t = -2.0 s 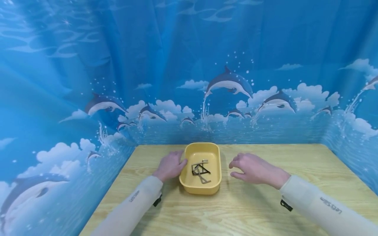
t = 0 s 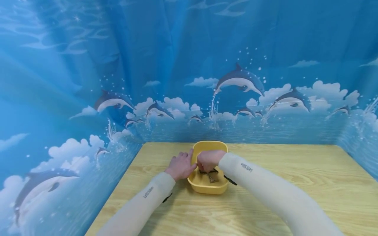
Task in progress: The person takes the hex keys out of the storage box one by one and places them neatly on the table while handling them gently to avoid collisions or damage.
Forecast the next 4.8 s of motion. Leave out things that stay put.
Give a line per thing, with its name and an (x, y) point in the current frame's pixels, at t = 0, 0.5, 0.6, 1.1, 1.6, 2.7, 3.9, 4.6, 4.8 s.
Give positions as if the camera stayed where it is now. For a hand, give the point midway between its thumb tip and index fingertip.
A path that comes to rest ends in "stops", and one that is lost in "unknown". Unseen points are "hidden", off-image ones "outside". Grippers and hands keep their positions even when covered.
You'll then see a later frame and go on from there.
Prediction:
silver hex key: (210, 178) (210, 178) (208, 178) (206, 177) (214, 169) (243, 167) (243, 173) (242, 170) (241, 169)
right hand: (206, 171) (206, 170) (207, 169) (210, 169) (219, 167) (249, 167) (252, 175) (247, 173) (244, 171)

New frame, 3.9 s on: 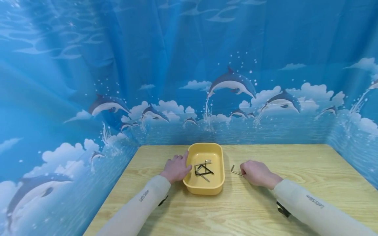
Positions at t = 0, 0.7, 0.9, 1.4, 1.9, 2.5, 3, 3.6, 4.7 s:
right hand: (245, 175) (241, 173) (238, 171) (233, 169) (232, 167) (231, 168) (231, 169) (231, 167) (206, 163)

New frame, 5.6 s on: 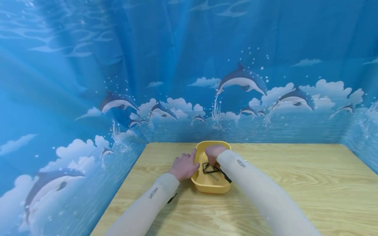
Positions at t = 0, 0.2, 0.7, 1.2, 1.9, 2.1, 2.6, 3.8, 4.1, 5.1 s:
black hex key: (213, 167) (213, 166) (213, 166) (213, 163) (219, 160) (227, 160) (244, 164) (248, 170) (251, 171) (250, 167)
right hand: (213, 163) (213, 165) (211, 166) (212, 163) (223, 162) (229, 163) (245, 166) (254, 173) (254, 172) (252, 166)

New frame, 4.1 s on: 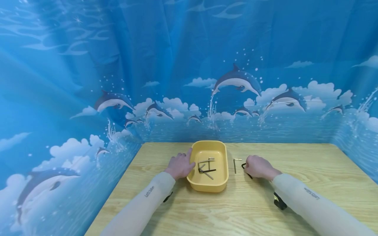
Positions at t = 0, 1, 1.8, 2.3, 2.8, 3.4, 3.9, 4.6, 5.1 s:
right hand: (249, 171) (246, 166) (243, 156) (223, 151) (209, 156) (203, 158) (206, 159) (207, 159) (211, 156)

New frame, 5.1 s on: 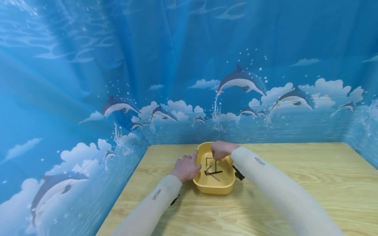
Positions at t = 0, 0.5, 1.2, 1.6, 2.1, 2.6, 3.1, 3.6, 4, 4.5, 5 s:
silver hex key: (211, 159) (218, 155) (237, 156) (247, 158) (258, 165) (261, 170) (262, 171) (262, 171) (262, 169) (261, 168) (259, 166)
right hand: (217, 158) (224, 158) (242, 159) (253, 162) (263, 169) (267, 173) (268, 174) (272, 176) (267, 173) (264, 171) (261, 170)

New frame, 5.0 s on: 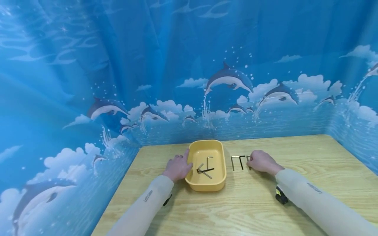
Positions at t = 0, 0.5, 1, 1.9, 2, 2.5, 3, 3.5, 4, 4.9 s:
right hand: (251, 165) (251, 165) (250, 163) (224, 153) (219, 154) (206, 159) (207, 165) (206, 168) (206, 169) (206, 164)

